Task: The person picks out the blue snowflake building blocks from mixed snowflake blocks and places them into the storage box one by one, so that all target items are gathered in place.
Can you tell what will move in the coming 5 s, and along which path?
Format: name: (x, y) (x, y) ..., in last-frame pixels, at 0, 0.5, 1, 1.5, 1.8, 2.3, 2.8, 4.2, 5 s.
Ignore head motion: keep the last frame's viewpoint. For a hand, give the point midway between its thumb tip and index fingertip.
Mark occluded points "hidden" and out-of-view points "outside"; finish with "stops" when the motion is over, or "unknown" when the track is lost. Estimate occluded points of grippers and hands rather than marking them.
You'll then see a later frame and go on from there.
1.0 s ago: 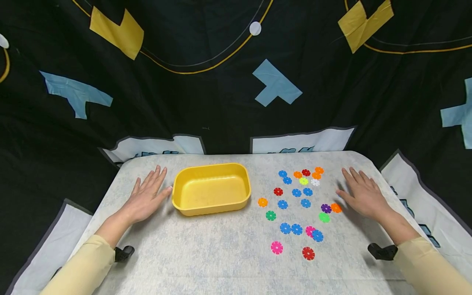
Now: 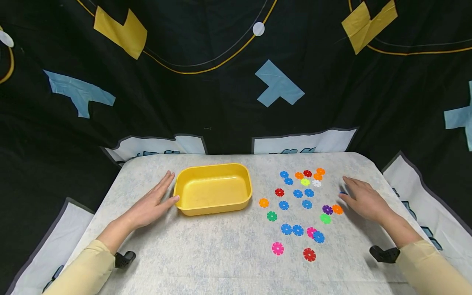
left hand: (171, 184) (175, 191) (175, 198) (174, 200) stops
right hand: (333, 186) (334, 188) (340, 189) (340, 193) (339, 194) (338, 194) (337, 194) (336, 194) (334, 190)

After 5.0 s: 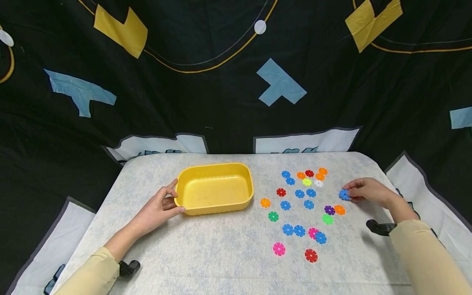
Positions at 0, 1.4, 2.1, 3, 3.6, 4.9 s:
blue snowflake block: (344, 195) (284, 172) (263, 176) (233, 174) (221, 175) (200, 166)
right hand: (337, 190) (278, 169) (258, 172) (228, 170) (217, 171) (197, 164)

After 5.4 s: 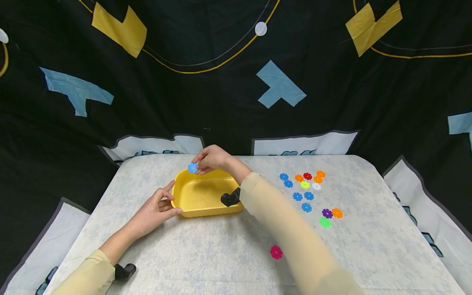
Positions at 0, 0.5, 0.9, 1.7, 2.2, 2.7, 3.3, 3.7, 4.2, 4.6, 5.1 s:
blue snowflake block: (193, 168) (190, 172) (189, 180) (193, 188) stops
right hand: (190, 165) (188, 169) (188, 177) (190, 184) (188, 184) (187, 183) (191, 177) (204, 170) (244, 165) (265, 168) (282, 171)

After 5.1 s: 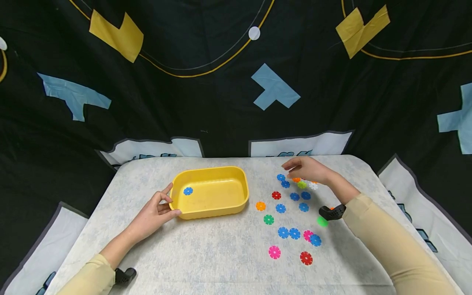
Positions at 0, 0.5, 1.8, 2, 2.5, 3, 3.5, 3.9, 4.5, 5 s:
blue snowflake block: (305, 196) (305, 196) (306, 195) (305, 195) (306, 195) (304, 194) (304, 190) (296, 181) (282, 173) (269, 171)
right hand: (279, 171) (288, 178) (299, 193) (300, 193) (299, 194) (297, 191) (297, 186) (290, 177) (275, 170) (262, 170)

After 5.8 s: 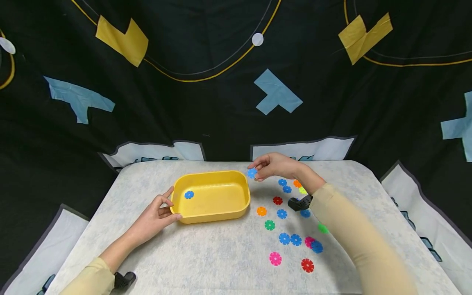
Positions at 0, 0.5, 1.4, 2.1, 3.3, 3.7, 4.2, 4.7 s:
blue snowflake block: (252, 173) (237, 171) (216, 172) (205, 174) (202, 187) (202, 192) stops
right hand: (247, 172) (231, 171) (210, 172) (202, 175) (196, 186) (196, 190) stops

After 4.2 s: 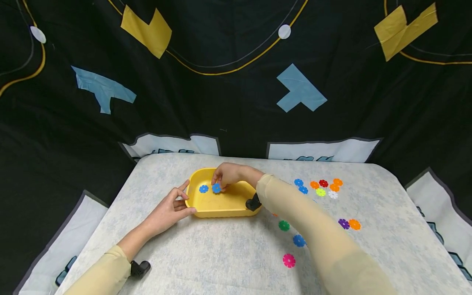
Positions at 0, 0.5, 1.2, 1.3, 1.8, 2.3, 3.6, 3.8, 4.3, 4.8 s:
right hand: (213, 186) (211, 187) (211, 184) (211, 183) (220, 176) (243, 168) (299, 175) (300, 176) (298, 176) (294, 177)

